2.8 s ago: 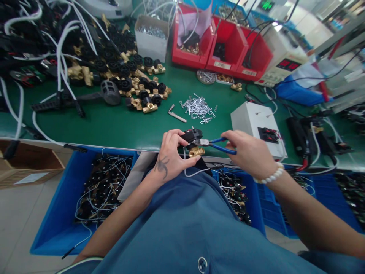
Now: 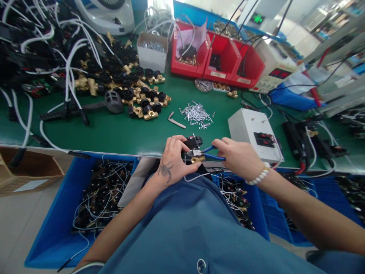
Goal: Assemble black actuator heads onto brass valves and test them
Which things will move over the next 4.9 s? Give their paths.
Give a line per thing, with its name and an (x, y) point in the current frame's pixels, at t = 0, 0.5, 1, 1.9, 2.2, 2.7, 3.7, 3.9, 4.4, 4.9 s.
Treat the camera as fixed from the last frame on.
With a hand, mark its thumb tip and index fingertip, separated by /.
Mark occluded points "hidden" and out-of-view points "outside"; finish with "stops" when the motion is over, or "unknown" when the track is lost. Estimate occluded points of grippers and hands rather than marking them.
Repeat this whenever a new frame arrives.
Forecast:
blue-handled cutting pliers: (208, 154) (240, 136) (216, 151) (250, 128) (221, 146) (257, 131) (251, 133) (213, 152) (248, 136) (209, 152)
right hand: (224, 147)/(217, 145) (230, 141)/(223, 135) (204, 160)/(197, 140) (225, 143)/(226, 141) (220, 147)/(219, 144) (232, 140)/(230, 136) (232, 139)/(228, 135) (223, 151)/(218, 150) (228, 140)/(225, 136) (217, 152)/(212, 150)

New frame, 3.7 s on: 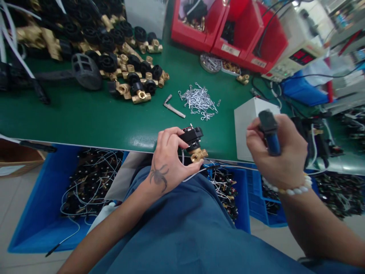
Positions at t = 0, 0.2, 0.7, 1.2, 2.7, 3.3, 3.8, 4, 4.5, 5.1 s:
black actuator on brass valve: (193, 142) (192, 142) (193, 141) (192, 141) (238, 142) (243, 159) (216, 160) (232, 175) (238, 186) (241, 192)
blue-handled cutting pliers: (270, 132) (215, 150) (264, 135) (210, 148) hidden hidden (257, 157) stops
left hand: (196, 157)/(186, 150) (196, 157)/(187, 150) (195, 157)/(186, 149) (194, 157)/(185, 149) (227, 153)/(231, 151) (237, 172)/(223, 153) (233, 184)/(209, 137) (248, 205)/(227, 144) (249, 216)/(239, 151) (251, 217)/(243, 157)
right hand: (242, 136)/(237, 131) (227, 149)/(221, 148) (238, 137)/(233, 132) (219, 149)/(213, 147) (252, 147)/(241, 120) (263, 172)/(236, 133) (267, 102)/(268, 98) (261, 105)/(260, 104) (261, 106)/(263, 105) (276, 94)/(274, 103)

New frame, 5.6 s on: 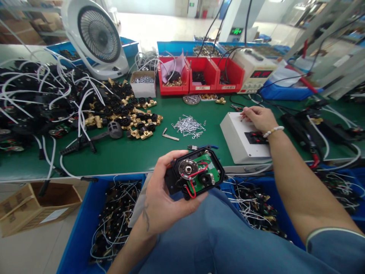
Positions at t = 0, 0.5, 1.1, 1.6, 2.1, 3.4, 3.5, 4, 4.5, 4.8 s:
black actuator on brass valve: (195, 174) (197, 177) (188, 158) (186, 158) (186, 159) (153, 169) (153, 170) stops
left hand: (208, 192)/(187, 153) (209, 194)/(188, 152) (172, 152)/(183, 146) (167, 153)/(178, 143) (171, 155)/(178, 144) (152, 154)/(173, 156) (152, 156)/(174, 152) (152, 153)/(172, 158) (155, 153)/(166, 158) (154, 151)/(167, 158)

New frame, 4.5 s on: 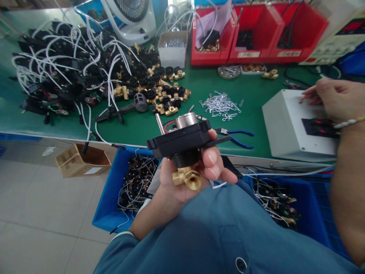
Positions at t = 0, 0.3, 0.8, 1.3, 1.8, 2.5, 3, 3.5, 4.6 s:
black actuator on brass valve: (182, 147) (183, 147) (200, 137) (207, 133) (207, 133) (184, 147) (179, 149) (175, 148) (225, 144)
left hand: (187, 128)/(208, 132) (187, 125)/(208, 133) (182, 129)/(219, 127) (180, 127)/(213, 119) (180, 127)/(212, 116) (182, 133)/(209, 132) (195, 142)/(200, 132) (199, 126)/(199, 137) (200, 125)/(225, 128)
right hand: (318, 80)/(302, 96) (312, 82)/(301, 94) (313, 84)/(299, 95) (313, 85)/(298, 94) (313, 84)/(299, 95) (311, 85)/(297, 94) (306, 81)/(303, 98) (306, 81)/(304, 96) (308, 85)/(300, 95)

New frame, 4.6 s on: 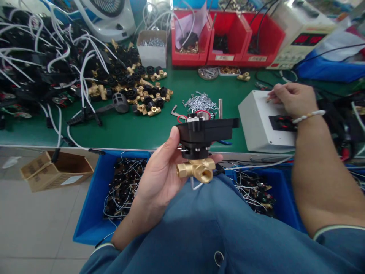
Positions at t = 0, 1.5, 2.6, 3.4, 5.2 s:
black actuator on brass valve: (201, 142) (192, 135) (194, 136) (194, 136) (175, 130)
left hand: (177, 124)/(200, 126) (172, 124)/(180, 113) (176, 122)/(183, 119) (174, 122)/(184, 119) (188, 129)/(170, 119)
right hand: (272, 86)/(267, 95) (267, 93)/(264, 95) (271, 89)/(267, 95) (272, 86)/(269, 92) (214, 174)/(205, 150)

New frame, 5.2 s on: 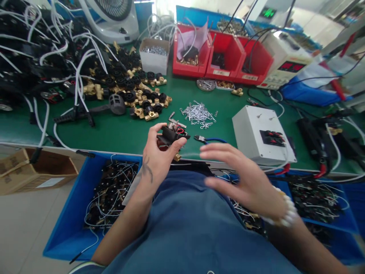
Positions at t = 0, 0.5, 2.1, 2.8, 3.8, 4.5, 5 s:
blue-handled cutting pliers: (209, 141) (211, 141) (215, 131) (199, 140) (193, 140) (198, 139) (194, 141)
left hand: (186, 137)/(168, 126) (178, 155)/(168, 126) (181, 154)/(174, 124) (177, 156)/(173, 127) stops
right hand: (210, 185)/(202, 160) (215, 140)/(211, 147) (208, 130)/(207, 127) (208, 136)/(200, 134) (206, 134)/(197, 134) (207, 131)/(198, 132) (205, 135)/(197, 134)

